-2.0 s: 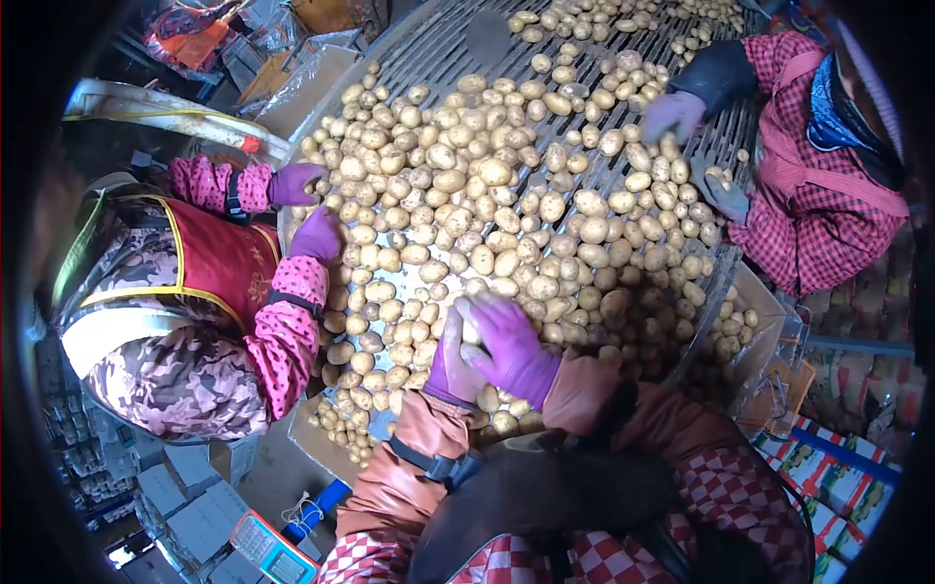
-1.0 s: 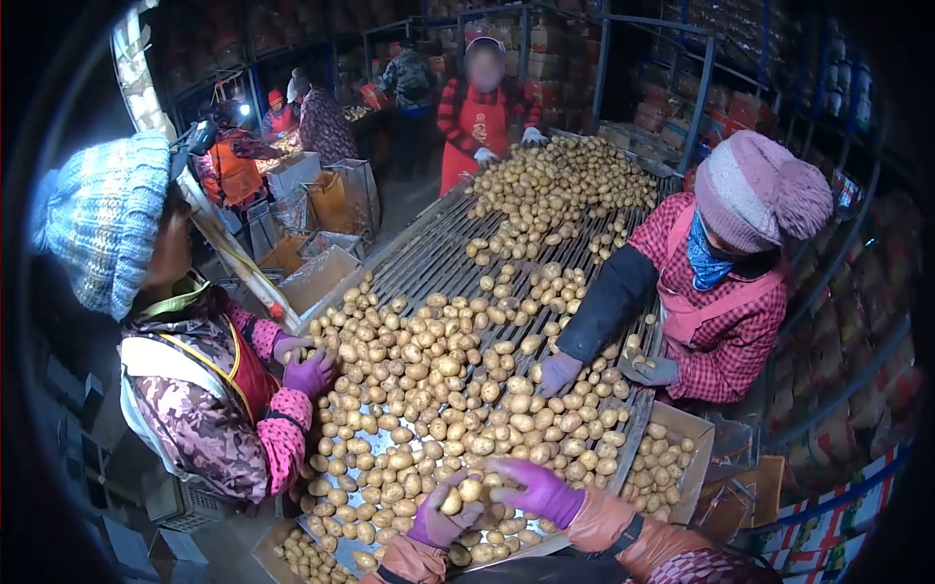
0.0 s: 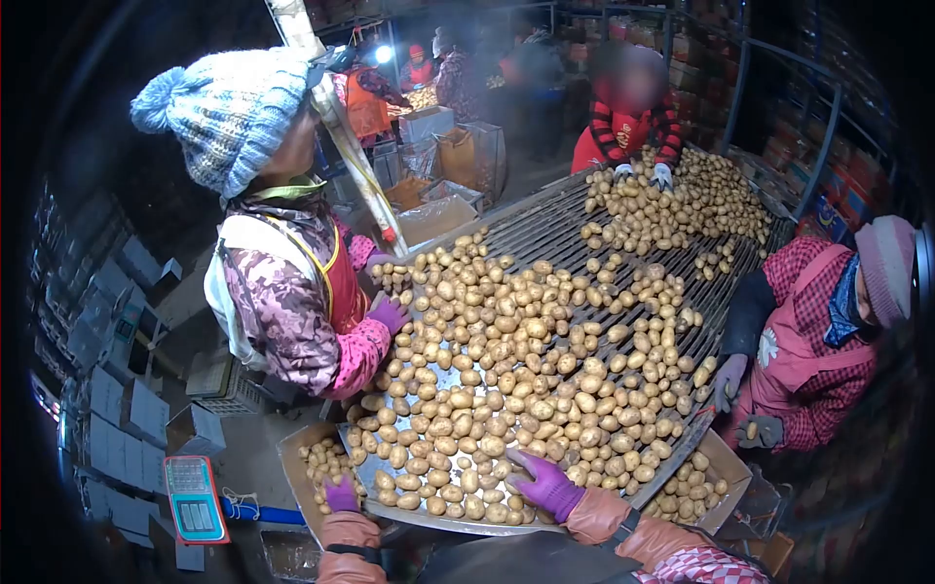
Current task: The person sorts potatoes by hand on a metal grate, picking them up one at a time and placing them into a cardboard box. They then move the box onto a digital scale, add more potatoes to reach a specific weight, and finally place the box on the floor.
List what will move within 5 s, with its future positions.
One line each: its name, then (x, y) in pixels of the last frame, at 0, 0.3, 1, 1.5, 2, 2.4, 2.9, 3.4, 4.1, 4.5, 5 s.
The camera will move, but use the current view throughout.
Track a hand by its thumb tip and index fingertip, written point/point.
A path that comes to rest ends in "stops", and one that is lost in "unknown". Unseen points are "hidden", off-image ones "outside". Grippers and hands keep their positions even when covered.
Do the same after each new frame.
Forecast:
left hand: (350, 480)/(328, 473) (376, 488)/(354, 484) (364, 497)/(360, 488) (331, 506)/(332, 501) (343, 513)/(342, 508) (345, 518)/(347, 516) (338, 521)/(338, 517) (348, 520)/(344, 513) (348, 525)/(344, 520) (336, 483)/(317, 474) (357, 514)/(353, 505)
right hand: (510, 480)/(509, 450) (514, 488)/(514, 462) (462, 471)/(472, 445) (479, 481)/(496, 453) (481, 480)/(495, 454) unknown

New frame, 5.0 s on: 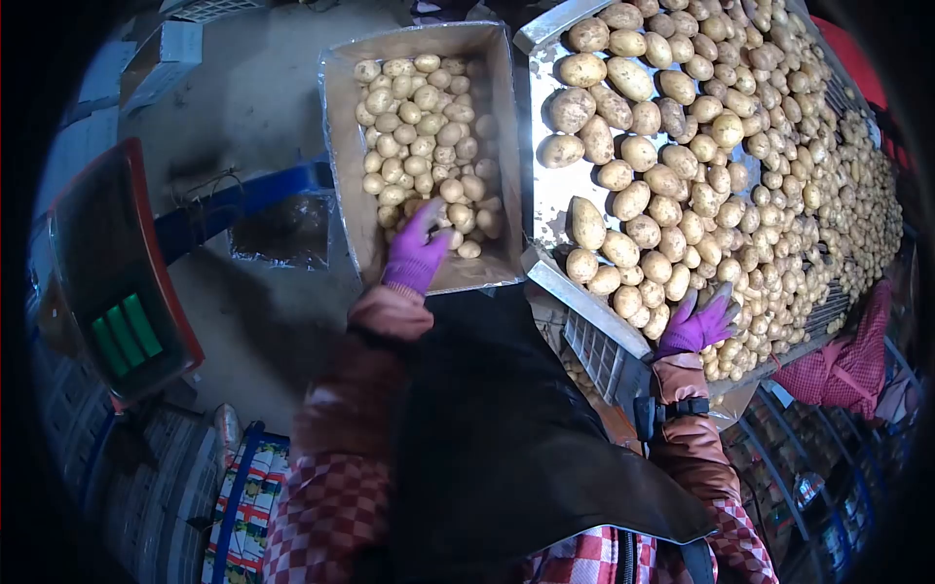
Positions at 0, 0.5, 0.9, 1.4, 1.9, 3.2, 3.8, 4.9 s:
left hand: (443, 232)/(439, 210) (438, 234)/(428, 217) (447, 221)/(434, 198) (454, 210)/(441, 196) (448, 209)/(436, 201) (477, 239)/(474, 199) (445, 303)/(430, 279) (429, 234)/(429, 201)

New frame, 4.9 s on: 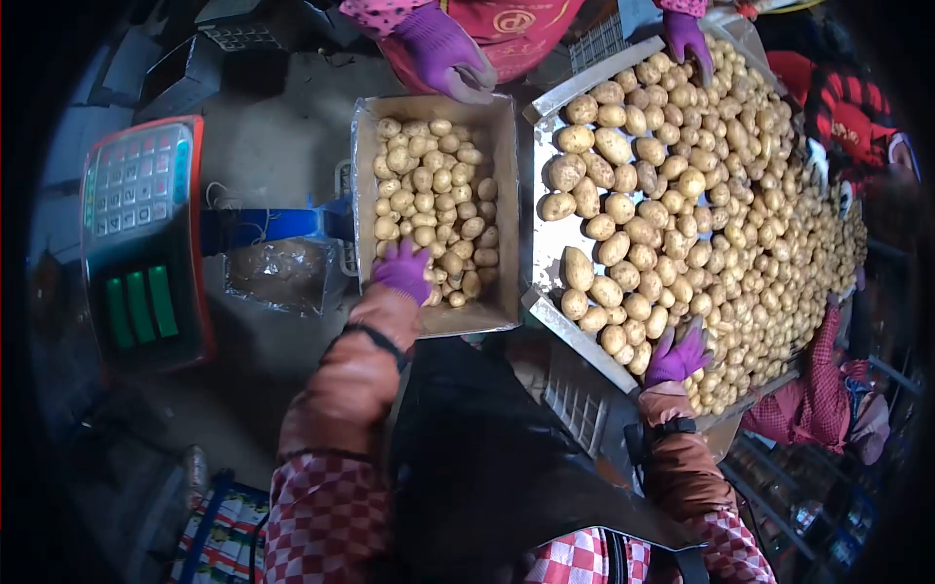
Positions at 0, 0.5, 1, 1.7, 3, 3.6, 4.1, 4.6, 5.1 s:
empty white cardboard box with plastic lining: (280, 273) (280, 273) (280, 273) (280, 273) (280, 273) (290, 267) (241, 380) (209, 566) (228, 513)
clear plastic box liner: (435, 213) (436, 216) (440, 240) (428, 245) (412, 274) stops
left hand: (433, 282)/(434, 251) (372, 307)/(369, 291) (435, 342)/(421, 322) (414, 350)/(401, 338) (297, 323)/(294, 332) (311, 306)/(313, 311) (291, 425)/(296, 420) (293, 507)/(287, 499) (321, 531)/(312, 526)
right hand: (666, 330)/(699, 315) (666, 329)/(699, 316) (667, 331)/(700, 317) (666, 336)/(701, 317) (576, 342)/(613, 314) (592, 334)/(634, 311) (559, 342)/(606, 318) (560, 371)/(594, 335) (603, 384)/(638, 357)

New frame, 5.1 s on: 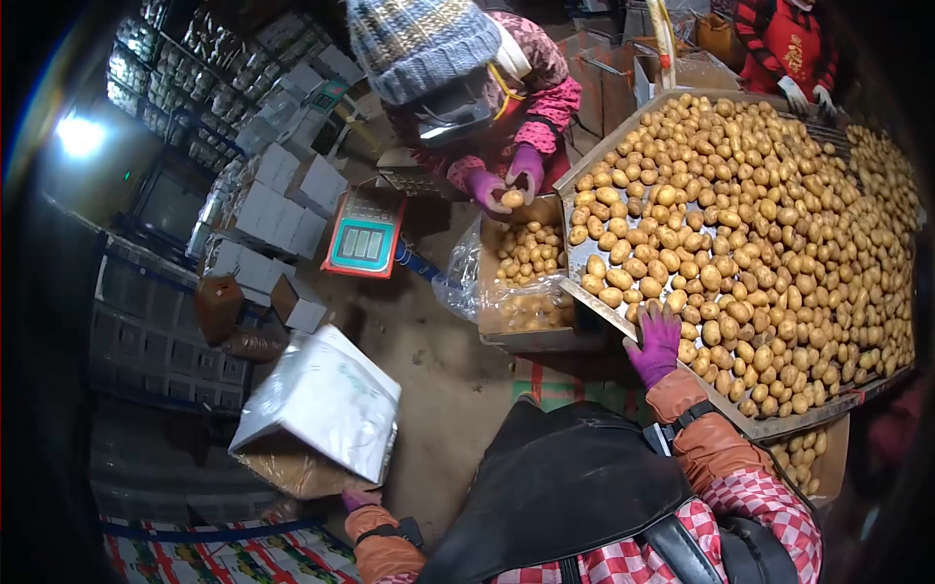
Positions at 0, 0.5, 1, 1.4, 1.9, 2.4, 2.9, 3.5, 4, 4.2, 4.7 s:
empty white cardboard box with plastic lining: (318, 413) (408, 434) (400, 434) (411, 449) (413, 444) hidden hidden (421, 453) (423, 452) (429, 458) (448, 484)
left hand: (377, 482)/(372, 480) (398, 474)/(395, 472) (388, 490)/(388, 488) (405, 505)/(402, 509) (408, 501)/(405, 506) unknown
right hand: (626, 344)/(642, 309) (618, 339)/(636, 304) (500, 303)/(497, 277) (521, 347)/(514, 337) (500, 283)/(515, 273) (490, 292)/(500, 286) (505, 286)/(503, 266) (517, 330)/(522, 322) (519, 246)/(531, 240) (522, 231)/(536, 225) (526, 248)/(531, 239)

